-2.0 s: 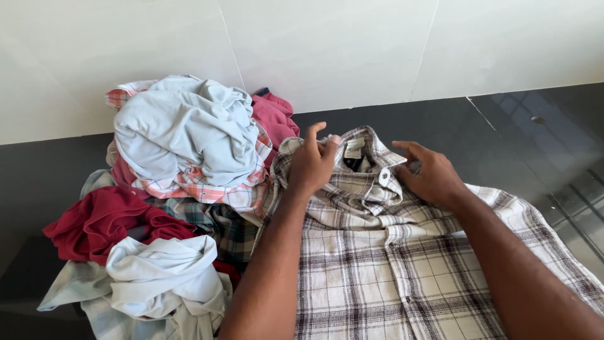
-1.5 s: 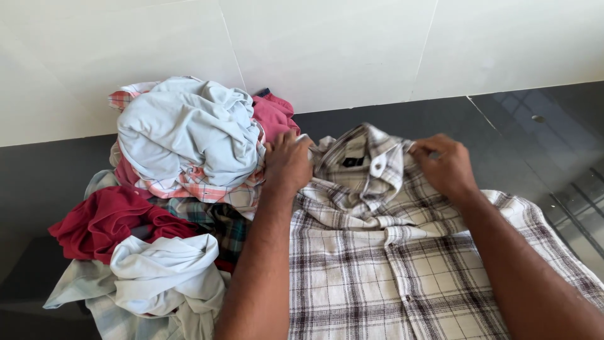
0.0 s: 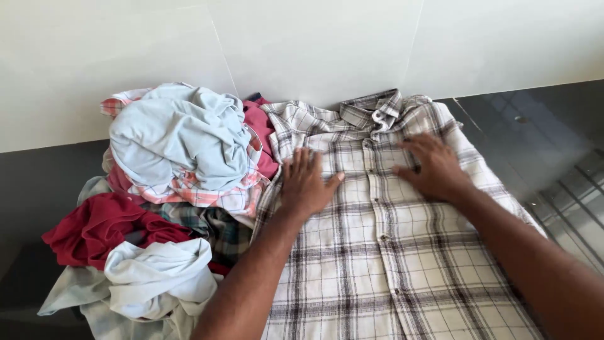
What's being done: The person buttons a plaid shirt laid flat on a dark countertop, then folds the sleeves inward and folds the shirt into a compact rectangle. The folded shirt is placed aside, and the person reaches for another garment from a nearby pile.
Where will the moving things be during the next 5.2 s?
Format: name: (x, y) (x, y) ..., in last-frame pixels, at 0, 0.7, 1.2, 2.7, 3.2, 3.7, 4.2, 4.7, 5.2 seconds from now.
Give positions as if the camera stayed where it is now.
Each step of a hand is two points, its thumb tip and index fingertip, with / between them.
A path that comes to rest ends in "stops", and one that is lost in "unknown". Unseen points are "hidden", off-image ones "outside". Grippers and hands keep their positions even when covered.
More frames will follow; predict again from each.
white and brown plaid shirt: (387, 236) (388, 239) (384, 221) (381, 216) (386, 218) (391, 212) (390, 206) (394, 208) (387, 204)
left hand: (342, 174)/(316, 149) (360, 171)/(337, 148) (363, 156)/(333, 137) (375, 140)/(376, 143) (372, 128)/(373, 128) (373, 140)/(364, 134) (356, 117)/(357, 115) (348, 108)/(346, 92) (294, 127)/(277, 108)
right hand: (395, 173)/(400, 145) (371, 187)/(378, 155) (387, 151)/(388, 134) (394, 137)/(403, 167) (473, 96)/(459, 98) (462, 105)/(465, 100) (386, 160)/(391, 146) (390, 178)/(389, 158) (391, 183)/(390, 163)

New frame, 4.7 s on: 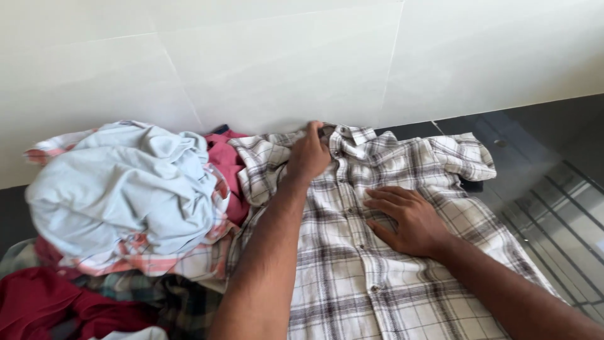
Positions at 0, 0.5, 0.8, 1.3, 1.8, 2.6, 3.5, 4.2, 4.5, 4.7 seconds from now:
white and brown plaid shirt: (376, 253) (367, 258) (371, 260) (372, 264) (374, 266) (372, 255) (356, 248) (360, 246) (358, 251) (367, 250)
left hand: (322, 143)/(318, 125) (260, 171)/(239, 151) (247, 173)/(236, 167) (233, 148)/(241, 147) (319, 214)/(330, 198) (271, 170)/(264, 175) (277, 152)/(257, 146) (262, 145)/(256, 145) (265, 153)/(249, 143) (263, 168)/(256, 158)
right hand: (370, 227)/(368, 202) (371, 232)/(369, 207) (371, 232)/(370, 209) (372, 237)/(370, 213) (371, 235)/(370, 213) (371, 231)/(371, 212) (292, 197)/(297, 194) (298, 222)/(324, 223) (303, 229)/(318, 221) (298, 208)/(309, 197)

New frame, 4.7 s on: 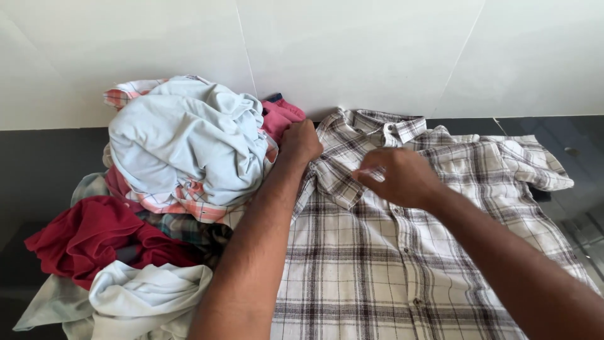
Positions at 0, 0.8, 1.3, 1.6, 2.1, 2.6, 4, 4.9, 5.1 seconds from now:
left hand: (315, 144)/(309, 133) (440, 160)/(430, 136) (470, 172)/(451, 139) (439, 139)/(439, 122) (424, 124)/(412, 117) (445, 124)/(427, 109) (422, 137)/(457, 132) (453, 122)/(463, 114) (439, 129)/(455, 108)
right hand: (352, 182)/(362, 175) (537, 156)/(545, 167) (510, 166)/(536, 177) (545, 154)/(552, 154) (553, 155)/(561, 143) (557, 153)/(554, 142) (516, 167)/(509, 160) (537, 182)/(536, 177) (548, 175)/(544, 169)

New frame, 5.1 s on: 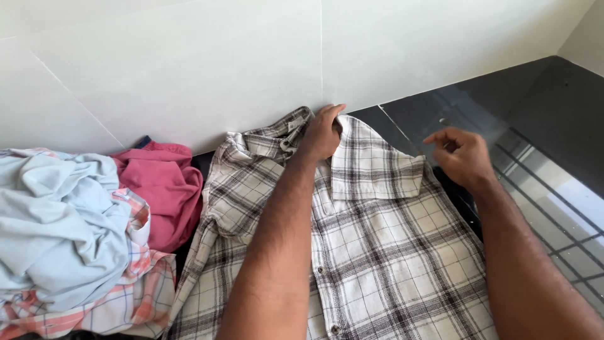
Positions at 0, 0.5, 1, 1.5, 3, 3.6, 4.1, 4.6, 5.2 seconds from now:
white and brown plaid shirt: (340, 246) (326, 261) (326, 261) (326, 261) (345, 279) (350, 275) (331, 300) outside outside
left hand: (335, 129)/(343, 106) (275, 171)/(246, 149) (274, 191)/(235, 164) (276, 193)/(243, 167) (274, 223)/(257, 204) (435, 184)/(400, 177) (392, 187)/(381, 180) (238, 220)/(241, 218) (177, 264)/(193, 250)
right hand: (436, 155)/(431, 149) (346, 184)/(348, 160) (337, 200)/(340, 159) (338, 200)/(339, 159) (452, 229)/(489, 233) (458, 262)/(485, 267) outside/(405, 299) outside outside

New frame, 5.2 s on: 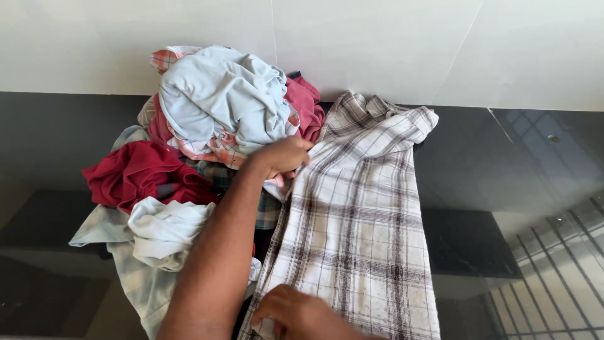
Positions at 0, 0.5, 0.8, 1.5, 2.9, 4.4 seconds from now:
white and brown plaid shirt: (349, 227) (352, 226) (376, 226) (412, 219) (408, 205) (435, 191)
left hand: (310, 161)/(320, 157) (326, 164)/(319, 166) (348, 175)/(337, 163) (381, 157)/(363, 167) (383, 101)/(378, 105) (427, 109)/(425, 109)
right hand: (275, 332)/(261, 319) (370, 208)/(378, 178) (394, 208)/(397, 172) (439, 164)/(445, 167) (451, 152)/(456, 162) (452, 86)/(483, 74)

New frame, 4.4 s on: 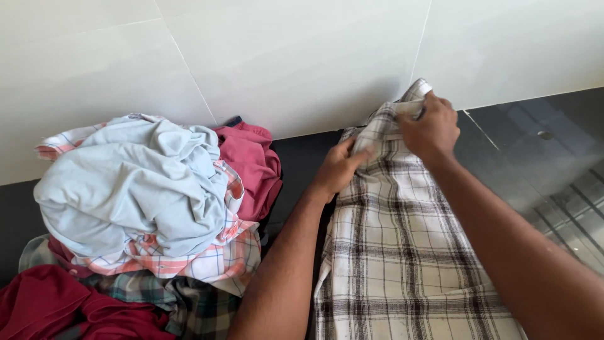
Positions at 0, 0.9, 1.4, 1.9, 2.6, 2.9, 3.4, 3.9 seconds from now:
white and brown plaid shirt: (406, 236) (390, 242) (397, 278) (397, 278) (397, 278) (384, 278) (370, 266) (369, 268)
left hand: (372, 149)/(373, 145) (341, 146)/(330, 140) (317, 144)/(313, 139) (355, 233)/(349, 216) (354, 310)/(348, 258) (429, 214)/(411, 177) (397, 187)/(363, 153) (389, 183)/(358, 152)
right hand: (397, 115)/(428, 93) (340, 158)/(352, 134) (346, 219)/(349, 178) (351, 257)/(360, 197) (422, 273)/(423, 229) (442, 238)/(464, 256) (431, 283)/(481, 295) (443, 310)/(489, 323)

